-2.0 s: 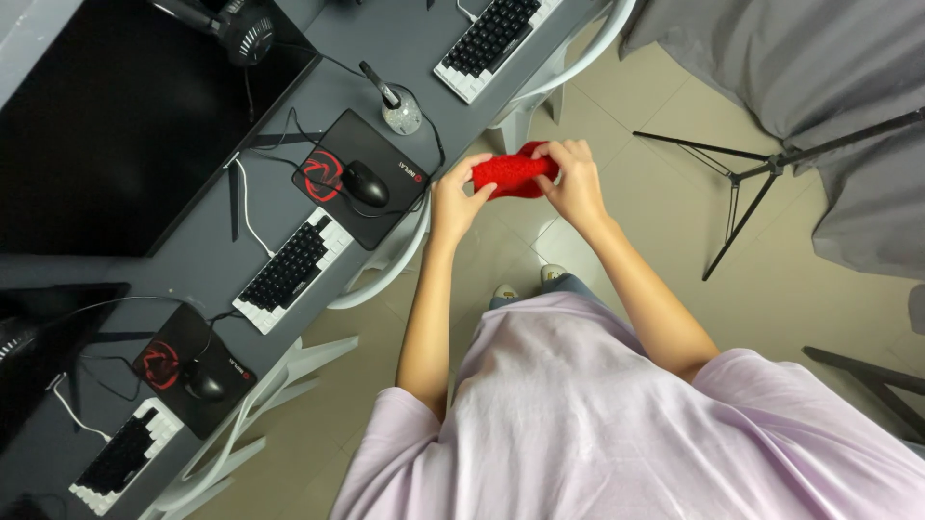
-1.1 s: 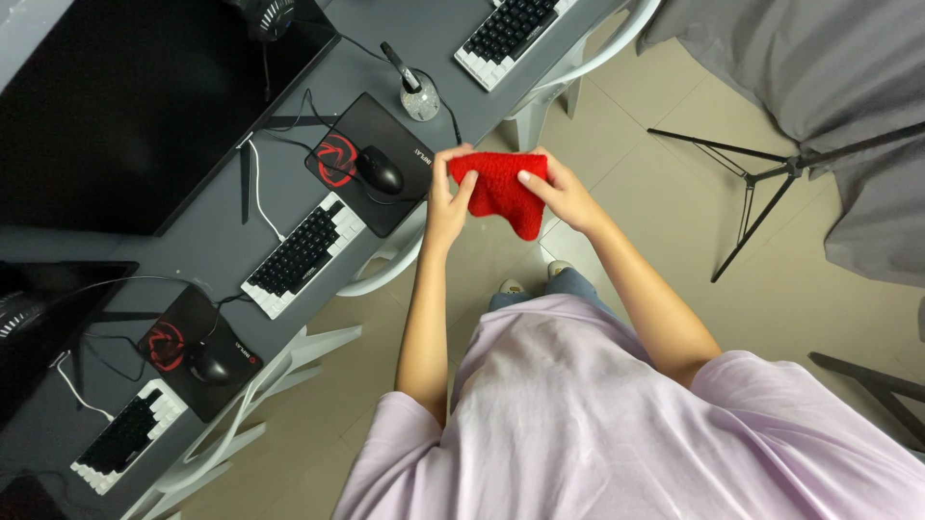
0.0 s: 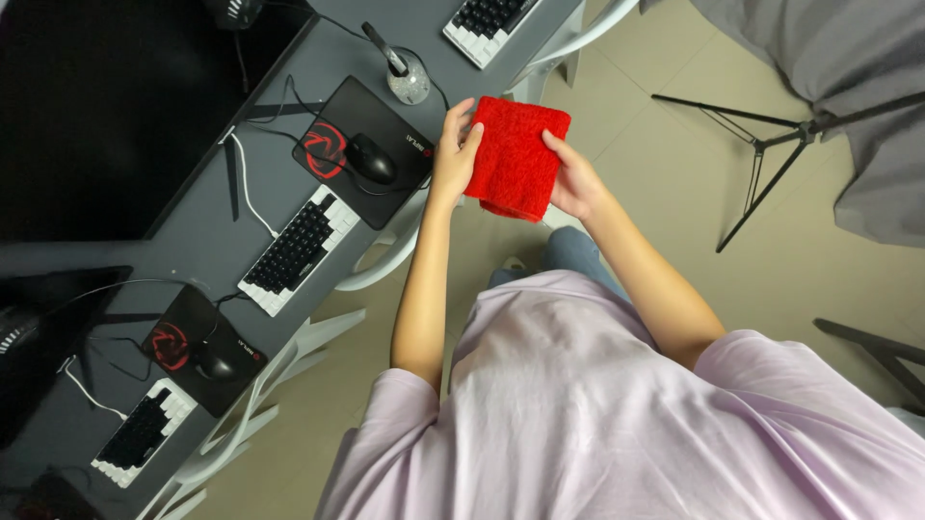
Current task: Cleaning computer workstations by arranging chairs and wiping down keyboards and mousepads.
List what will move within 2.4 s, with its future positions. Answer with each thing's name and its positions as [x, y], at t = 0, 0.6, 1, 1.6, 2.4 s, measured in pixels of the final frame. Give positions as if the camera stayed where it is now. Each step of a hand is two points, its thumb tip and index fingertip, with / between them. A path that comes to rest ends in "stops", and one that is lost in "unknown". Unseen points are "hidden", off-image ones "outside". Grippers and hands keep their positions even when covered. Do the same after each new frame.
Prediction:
red cleaning cloth: [516, 157] outside outside outside [516, 6]
left hand: [479, 122]/[472, 99] [510, 33]/[475, 16] [480, 9]/[449, 34] [478, 19]/[456, 34] [483, 26]/[457, 44]
right hand: [547, 132]/[518, 130] outside [514, 13]/outside outside [527, 30]/[506, 12]

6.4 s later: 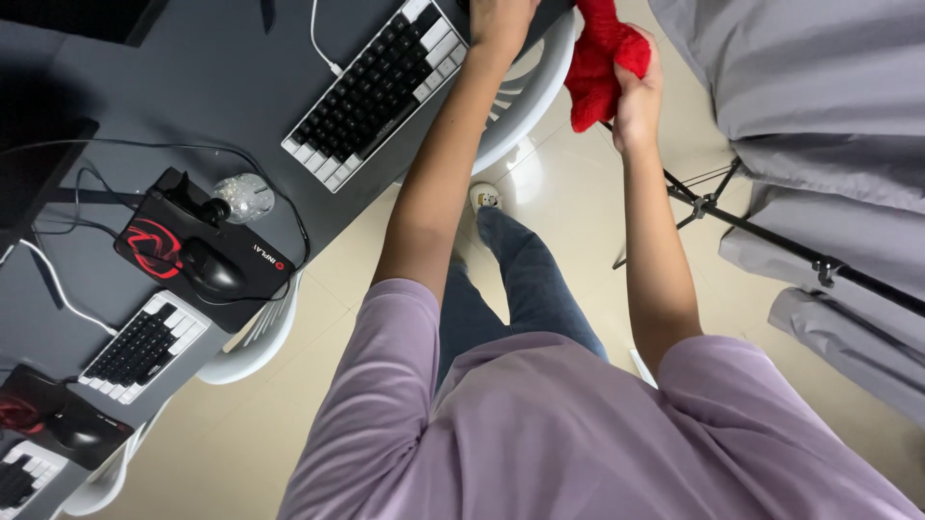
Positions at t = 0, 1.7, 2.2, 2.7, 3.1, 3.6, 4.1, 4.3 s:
red cleaning cloth: [601, 61] [184, 289] [196, 281] [209, 269] [229, 293] [187, 303] [125, 370] [125, 376]
right hand: [614, 66]/[617, 29] [189, 299]/[158, 292] [206, 299]/[183, 291] [221, 266]/[227, 260] [248, 307]/[210, 313] [220, 310]/[193, 302] [133, 376]/[90, 383] [148, 380]/[112, 392]

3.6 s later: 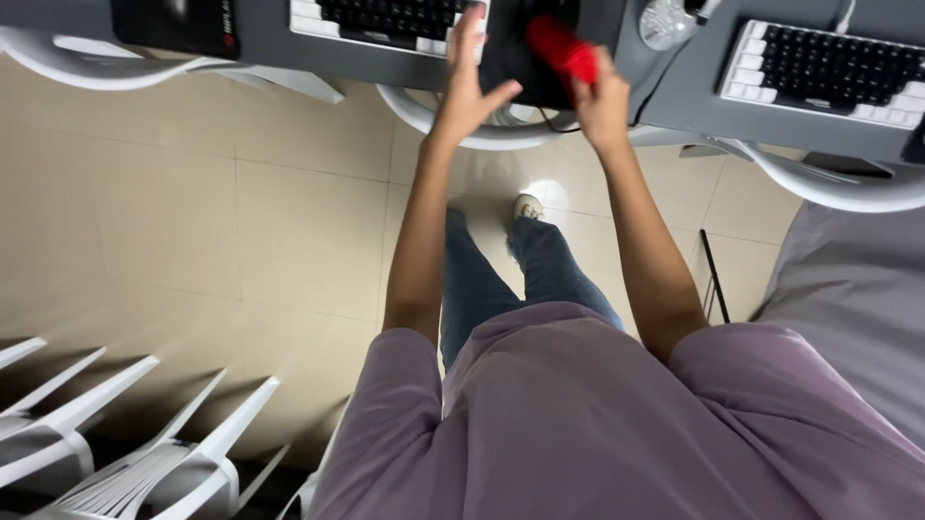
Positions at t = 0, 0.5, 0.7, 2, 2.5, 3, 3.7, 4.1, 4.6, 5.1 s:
red cleaning cloth: [562, 49] [400, 26] [383, 30] [309, 28] [306, 29] [362, 11] outside [387, 33] outside outside
left hand: [521, 101]/[490, 13] [346, 26]/outside [328, 20]/outside [223, 17]/outside [258, 16]/outside [370, 59]/[340, 10] [366, 54]/outside [359, 54]/[345, 8] outside outside
right hand: [570, 87]/[569, 56] [386, 39]/outside [388, 59]/[350, 27] [325, 54]/[283, 23] [319, 59]/[279, 15] [443, 70]/[444, 72] [435, 29]/outside [373, 67]/[344, 14] outside outside

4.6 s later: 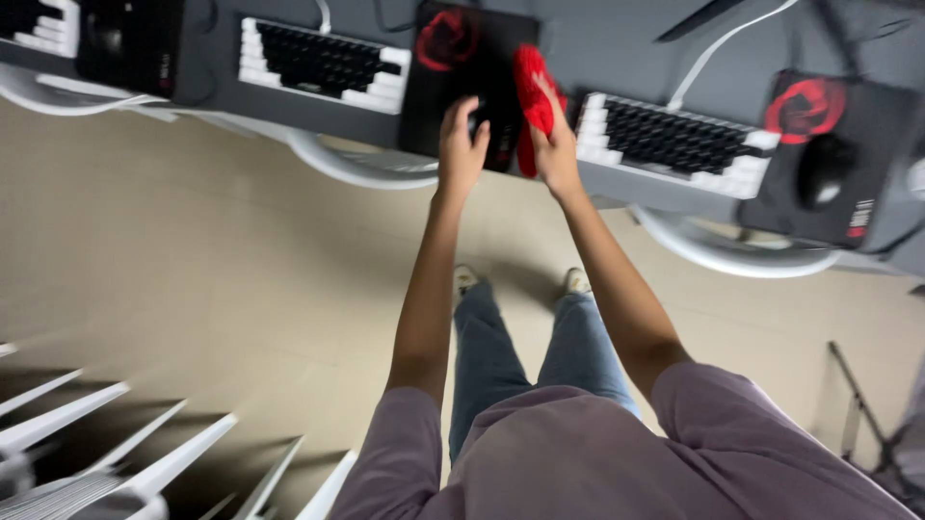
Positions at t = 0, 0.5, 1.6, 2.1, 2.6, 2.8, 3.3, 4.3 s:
red cleaning cloth: [535, 104] [474, 65] [464, 111] [438, 117] [311, 72] [334, 72] [245, 67] [350, 83]
left hand: [490, 124]/[484, 103] [463, 127]/[441, 94] [452, 122]/[428, 90] [340, 97]/[325, 57] [267, 94]/[245, 46] [258, 85]/[235, 44] [192, 58]/[202, 48] [278, 82]/[256, 57]
right hand: [530, 122]/[539, 83] [451, 87]/[449, 56] [463, 146]/[441, 110] [442, 133]/[444, 102] [311, 114]/[276, 69] [318, 104]/[297, 54] [252, 108]/[212, 75] [347, 114]/[315, 73]

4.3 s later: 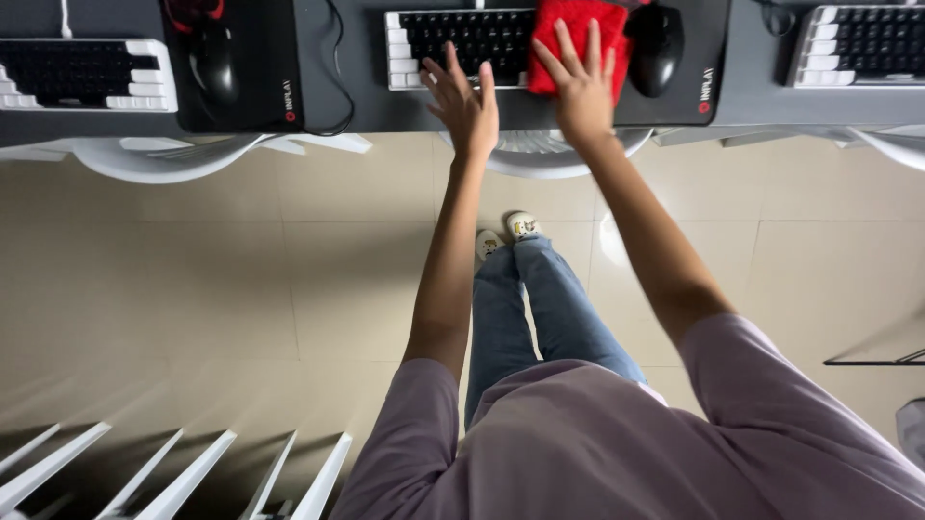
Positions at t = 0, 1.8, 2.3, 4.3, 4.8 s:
red cleaning cloth: [580, 46] [509, 28] [541, 35] [428, 69] [485, 70]
left hand: [484, 67]/[446, 43] [496, 82]/[462, 55] [536, 81]/[511, 55] [401, 76]/[369, 67] [392, 70]/[372, 56]
right hand: [568, 85]/[534, 44] [486, 27]/[483, 10] [536, 26]/[533, 4] [430, 98]/[424, 92] [476, 101]/[444, 79]

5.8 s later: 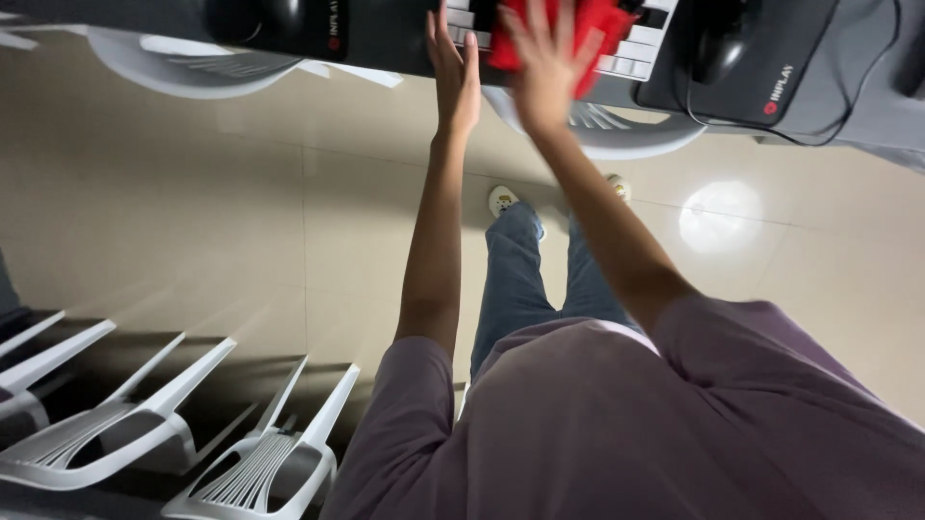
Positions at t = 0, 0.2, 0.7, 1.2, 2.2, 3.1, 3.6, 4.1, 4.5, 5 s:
red cleaning cloth: [564, 38] [508, 28] [654, 28] [567, 47] outside [342, 24] [331, 19] outside outside outside
left hand: [473, 39]/[446, 0] [479, 34]/outside [504, 49]/[458, 2] [482, 53]/[454, 12] [343, 48]/[307, 26] [330, 29]/[304, 11] [262, 17]/outside outside outside outside
right hand: [530, 67]/[510, 11] [478, 46]/[470, 3] [616, 64]/[618, 7] [543, 87]/[538, 27] [350, 28]/outside [333, 69]/[313, 29] [330, 35]/outside [233, 7]/outside outside outside

